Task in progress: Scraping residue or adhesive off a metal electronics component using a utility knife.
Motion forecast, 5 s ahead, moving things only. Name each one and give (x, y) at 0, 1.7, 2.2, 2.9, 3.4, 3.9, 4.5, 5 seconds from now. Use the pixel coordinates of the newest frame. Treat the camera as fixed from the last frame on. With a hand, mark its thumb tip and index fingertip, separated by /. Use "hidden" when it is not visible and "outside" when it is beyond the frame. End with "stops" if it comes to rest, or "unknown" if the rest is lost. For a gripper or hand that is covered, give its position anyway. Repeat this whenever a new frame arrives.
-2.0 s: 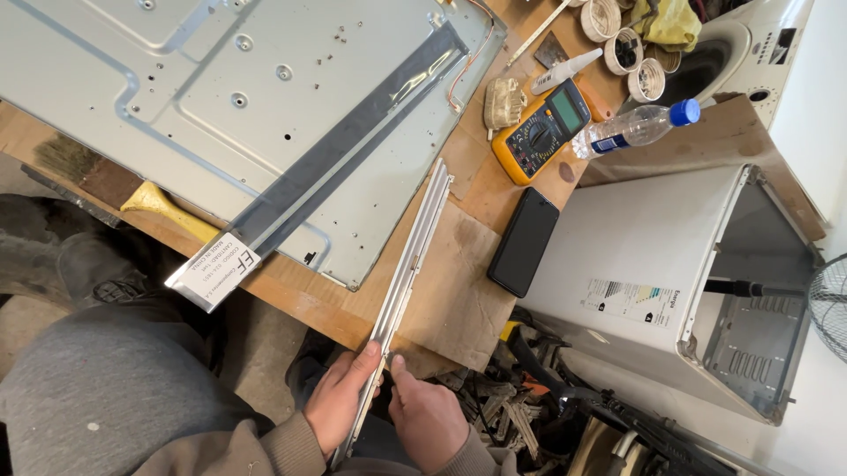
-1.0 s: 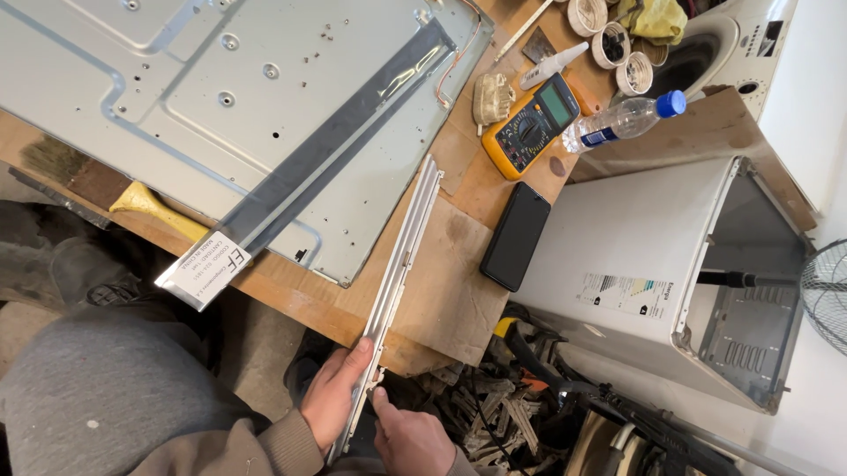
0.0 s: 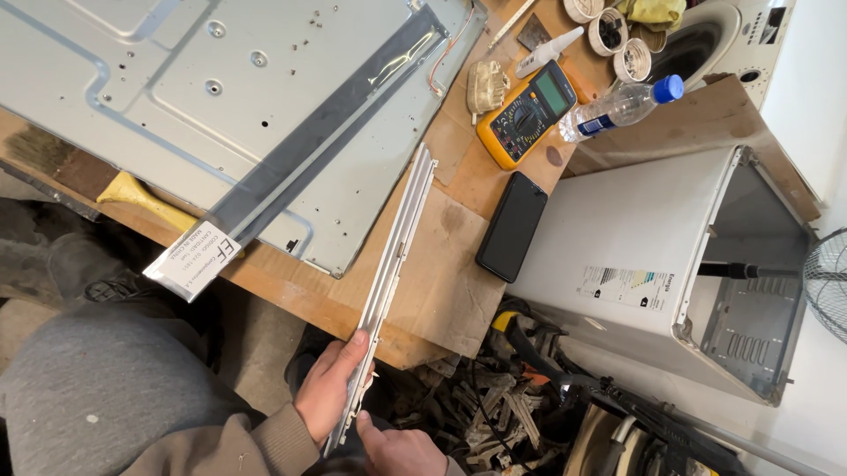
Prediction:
long silver metal rail: (381, 297) (365, 291) (370, 270) (376, 238) (400, 243) stops
yellow utility knife: hidden hidden hidden (491, 335) (472, 285) (482, 377) (530, 387) (529, 396)
left hand: (357, 331)/(369, 356) (337, 329)/(348, 335) unknown

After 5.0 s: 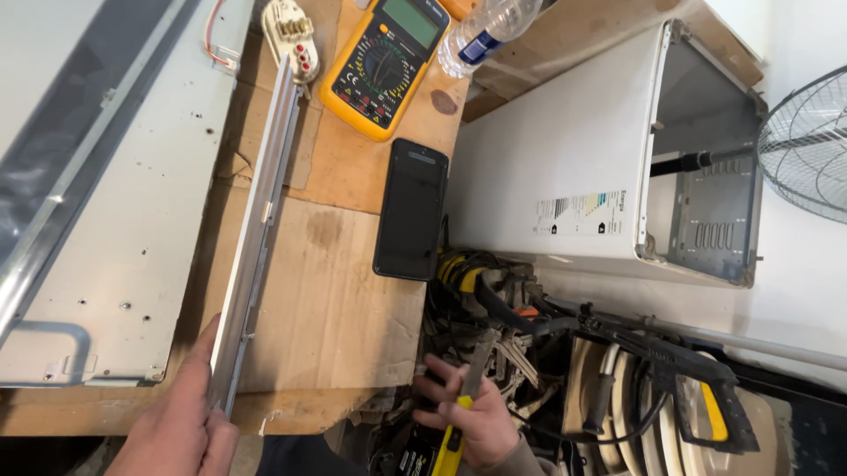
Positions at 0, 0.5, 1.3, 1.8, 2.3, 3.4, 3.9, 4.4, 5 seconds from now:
long silver metal rail: (244, 278) (246, 287) (247, 278) (246, 288) (245, 288) (257, 302) (249, 281) (262, 286) (222, 287)
yellow utility knife: (462, 407) (469, 446) (397, 401) (355, 414) hidden hidden (300, 373) (306, 385) (317, 445)
left hand: (218, 418)/(210, 322) (221, 406)/(204, 321) (295, 431)/(291, 414) (287, 444)/(299, 381) (216, 413)/(211, 310) (222, 420)/(222, 317) (211, 417)/(209, 323) (200, 445)/(210, 342) (166, 449)/(167, 338)
right hand: (441, 408)/(450, 386) (450, 448)/(445, 437) (390, 386)/(381, 362) (308, 430)/(305, 391) (318, 469)/(315, 468) (343, 432)/(332, 351) (273, 382)/(278, 338) (259, 372)/(263, 365) (310, 450)/(316, 438)

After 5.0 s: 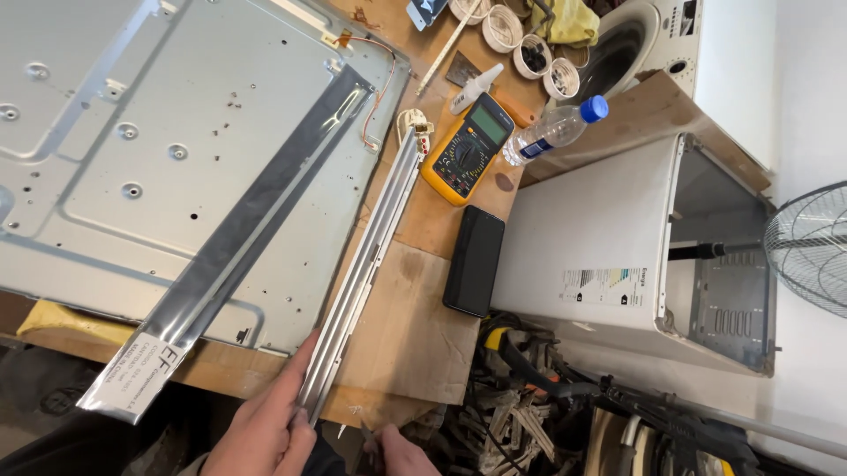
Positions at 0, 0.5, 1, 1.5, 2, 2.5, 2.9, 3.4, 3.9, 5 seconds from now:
long silver metal rail: (353, 297) (343, 303) (317, 318) (326, 325) (324, 314) (314, 326) (310, 321) (322, 315) (336, 314) (346, 316)
yellow utility knife: (377, 456) (380, 457) (395, 432) (396, 436) (398, 440) (384, 440) (391, 439) (394, 433) (413, 431) (396, 385)
left hand: (302, 416)/(311, 330) (302, 410)/(313, 320) (284, 414)/(289, 327) (289, 418)/(296, 329) (287, 410)/(298, 321) (282, 414)/(289, 324) (280, 412)/(283, 326) (295, 407)/(296, 323) (307, 405)/(316, 325) (323, 430)/(331, 338)
right hand: (371, 459)/(376, 450) outside/(380, 428) (397, 434)/(393, 412) (393, 434)/(404, 415) (404, 449)/(395, 431) (412, 454)/(377, 430) (408, 446)/(385, 432) (413, 447)/(385, 420) (420, 437)/(415, 409) (391, 400)/(395, 346)

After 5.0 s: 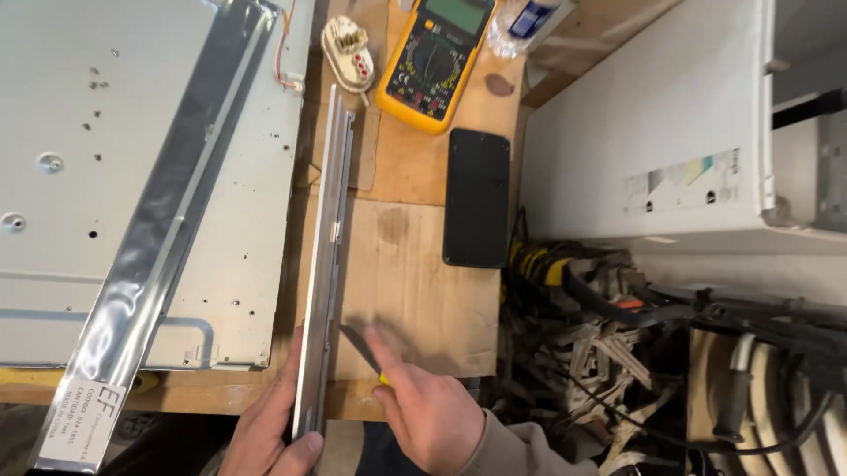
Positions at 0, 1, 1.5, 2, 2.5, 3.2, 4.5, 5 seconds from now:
long silver metal rail: (319, 304) (336, 298) (335, 297) (333, 282) (350, 270) (353, 267) (352, 259) (354, 259)
yellow utility knife: (385, 378) (378, 392) (378, 406) (394, 382) (385, 364) (386, 366) (393, 370) (391, 377)
left hand: (307, 437)/(303, 332) (308, 449)/(317, 335) (306, 449)/(314, 337) (319, 430)/(314, 318) (334, 427)/(330, 310) (339, 395)/(329, 312) (335, 388)/(329, 312) (339, 395)/(331, 311)
right hand: (382, 396)/(380, 332) (385, 408)/(362, 342) (386, 421)/(357, 360) (396, 397)/(380, 346) (372, 361)/(373, 338) (373, 360)/(365, 329) (371, 360)/(361, 334) (371, 364)/(359, 338)

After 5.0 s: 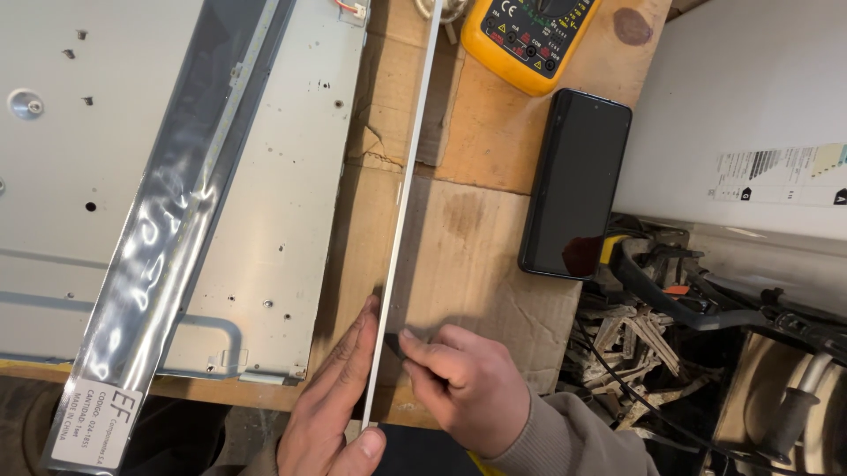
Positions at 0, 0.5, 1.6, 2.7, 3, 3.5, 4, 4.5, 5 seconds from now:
long silver metal rail: (396, 251) (395, 253) (387, 259) (389, 266) (389, 264) (390, 267) (387, 266) (386, 266) (390, 259)
yellow utility knife: (434, 389) (430, 394) (413, 378) (414, 388) (412, 396) (413, 397) (410, 399) (412, 408) (409, 401)
left hand: (374, 418)/(367, 310) (375, 419)/(366, 312) (388, 381)/(368, 301) (368, 416)/(364, 314) (368, 416)/(362, 314) (364, 418)/(365, 314) (367, 413)/(365, 312) (363, 408)/(362, 311) (370, 409)/(370, 314)
right hand: (411, 370)/(399, 340) (413, 375)/(399, 347) (417, 378)/(400, 356) (414, 388)/(397, 360) (410, 394)/(395, 371) (409, 394)/(394, 368) (407, 400)/(392, 374) (409, 411)/(395, 381) (403, 397)/(396, 382)

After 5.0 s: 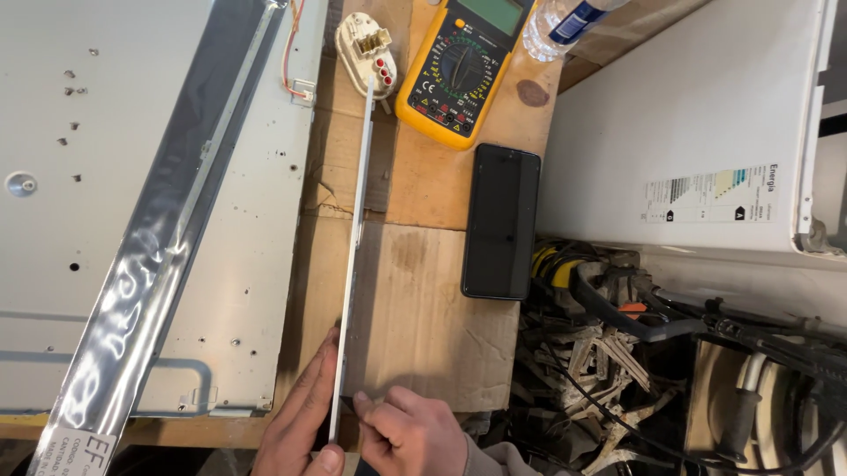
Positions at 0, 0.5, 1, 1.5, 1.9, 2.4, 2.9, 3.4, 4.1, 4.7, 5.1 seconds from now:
yellow utility knife: (373, 426) (374, 418) (375, 420) (366, 432) (367, 436) (368, 441) (355, 461) (386, 426) (375, 417) (382, 388) (378, 394)
left hand: (333, 434)/(332, 345) (332, 434)/(330, 344) (332, 433)/(332, 344) (331, 430)/(331, 344) (328, 432)/(331, 344) (331, 428)/(333, 342) (333, 430)/(333, 342) (333, 427)/(336, 342) (331, 425)/(331, 342) (326, 438)/(328, 345) (322, 448)/(322, 353)
right hand: (367, 423)/(360, 408) (368, 419)/(359, 389) (374, 422)/(362, 394) (368, 432)/(358, 418) (370, 472)/(358, 458) (364, 435)/(356, 423) (364, 465)/(355, 448) (373, 430)/(370, 399) (368, 414)/(374, 394) (390, 391)/(375, 361) (370, 391)/(369, 369)

